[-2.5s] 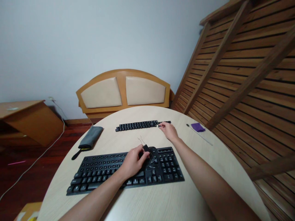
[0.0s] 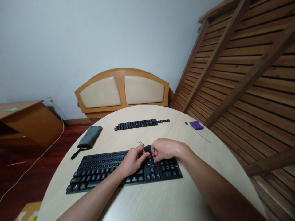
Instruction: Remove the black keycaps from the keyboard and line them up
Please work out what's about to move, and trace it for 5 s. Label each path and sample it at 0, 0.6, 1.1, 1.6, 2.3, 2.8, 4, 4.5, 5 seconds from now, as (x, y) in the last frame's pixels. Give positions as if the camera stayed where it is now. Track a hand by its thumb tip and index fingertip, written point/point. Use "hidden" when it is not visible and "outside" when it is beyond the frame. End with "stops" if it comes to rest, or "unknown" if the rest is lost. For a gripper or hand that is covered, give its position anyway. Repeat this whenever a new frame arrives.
black keyboard: (125, 169) (125, 169) (125, 169) (125, 169) (125, 169) (125, 169) (125, 170) (117, 173) (117, 172)
wire keycap puller with black handle: (145, 147) (137, 140) (137, 140) (140, 141) (141, 142) (141, 142) (142, 142) (148, 147) (147, 147)
black keycap: hidden hidden hidden (147, 149) (162, 124) stops
left hand: (150, 153)/(150, 157) (143, 143)/(143, 147) (143, 144)/(142, 148) (145, 146)/(142, 152) (145, 147)/(142, 152) (145, 147)/(143, 152) (146, 147)/(144, 152) (151, 153)/(150, 157) (150, 152)/(149, 156)
right hand: (157, 162)/(155, 158) (149, 153)/(145, 150) (150, 154)/(146, 152) (150, 152)/(148, 148) (163, 126)/(161, 123) (161, 125)/(159, 123) (158, 149)/(156, 149) (153, 150)/(151, 149) (156, 150)/(154, 151)

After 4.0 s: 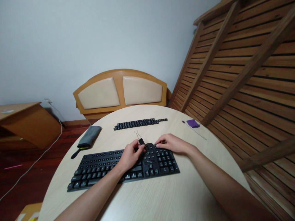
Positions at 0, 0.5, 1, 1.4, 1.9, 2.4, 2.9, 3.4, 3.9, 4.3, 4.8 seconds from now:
black keyboard: (124, 167) (117, 170) stops
wire keycap puller with black handle: (141, 140) (147, 144) (145, 144) (147, 146) (151, 153) (148, 146) (145, 144) (144, 142) stops
left hand: (145, 144)/(143, 149) (150, 150)/(149, 154) (149, 149)/(148, 154) (150, 151)/(149, 155) (152, 156)/(152, 158) (150, 151)/(148, 156) (149, 149)/(147, 155) (148, 148)/(146, 154) stops
right hand: (157, 146)/(154, 146) (152, 147)/(150, 147) (155, 147)/(153, 148) (156, 157)/(154, 154) (155, 158)/(154, 156) (154, 158)/(154, 156) (153, 158)/(152, 154) (153, 157)/(151, 153) (150, 158)/(149, 154) (151, 158)/(149, 155) (157, 141)/(156, 139)

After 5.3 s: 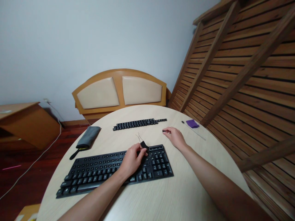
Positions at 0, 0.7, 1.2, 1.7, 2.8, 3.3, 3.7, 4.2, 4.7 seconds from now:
wire keycap puller with black handle: (142, 143) (142, 143) (142, 144) (142, 144) (143, 145) (149, 144) (149, 146) (149, 147) (153, 152)
black keycap: (164, 131) (160, 122) stops
left hand: (146, 148)/(144, 154) (146, 148)/(145, 154) (146, 148)/(145, 154) (146, 149)/(145, 155) (147, 149)/(149, 153) (152, 149)/(152, 155) (152, 151)/(153, 156) (152, 153)/(152, 157) (155, 158)/(154, 159)
right hand: (164, 133)/(163, 131) (160, 124)/(159, 121) (160, 124)/(159, 122) (160, 123)/(159, 121) (160, 143)/(155, 144) (157, 146)/(154, 147) (157, 147)/(154, 148) (156, 149)/(154, 149) (160, 158)/(156, 157)

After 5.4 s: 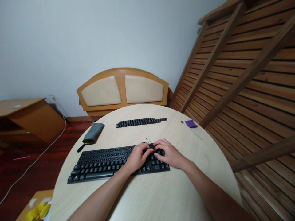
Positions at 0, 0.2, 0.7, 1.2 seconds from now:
wire keycap puller with black handle: (151, 144) (148, 142) (146, 141) (143, 139)
left hand: (152, 149)/(151, 153) (151, 147)/(151, 152) (150, 146)/(149, 150) (148, 144)/(146, 149)
right hand: (156, 154)/(155, 153) (155, 153)/(154, 152) (155, 152)/(154, 149) (152, 152)/(149, 150)

